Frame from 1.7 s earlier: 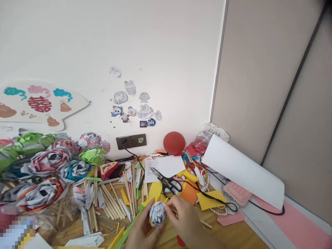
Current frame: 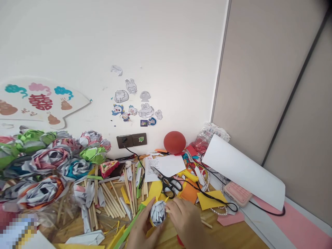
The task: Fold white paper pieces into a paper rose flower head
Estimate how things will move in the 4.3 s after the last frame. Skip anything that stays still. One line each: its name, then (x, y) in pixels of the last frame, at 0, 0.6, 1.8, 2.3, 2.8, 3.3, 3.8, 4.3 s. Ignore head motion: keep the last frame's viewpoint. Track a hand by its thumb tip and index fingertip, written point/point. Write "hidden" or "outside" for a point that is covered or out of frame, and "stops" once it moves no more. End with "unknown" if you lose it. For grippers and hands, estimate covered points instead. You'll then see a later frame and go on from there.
right hand: (170, 205)/(168, 210) (170, 205)/(167, 208) (172, 203)/(168, 208) (169, 204)/(168, 209) (169, 202)/(168, 209) (169, 204)/(168, 205) (171, 205)/(164, 203) (167, 206)/(163, 208)

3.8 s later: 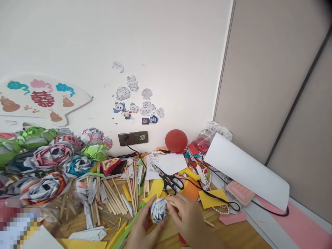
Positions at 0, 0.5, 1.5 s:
right hand: (173, 203)/(165, 201) (168, 204)/(164, 206) (168, 210)/(165, 215)

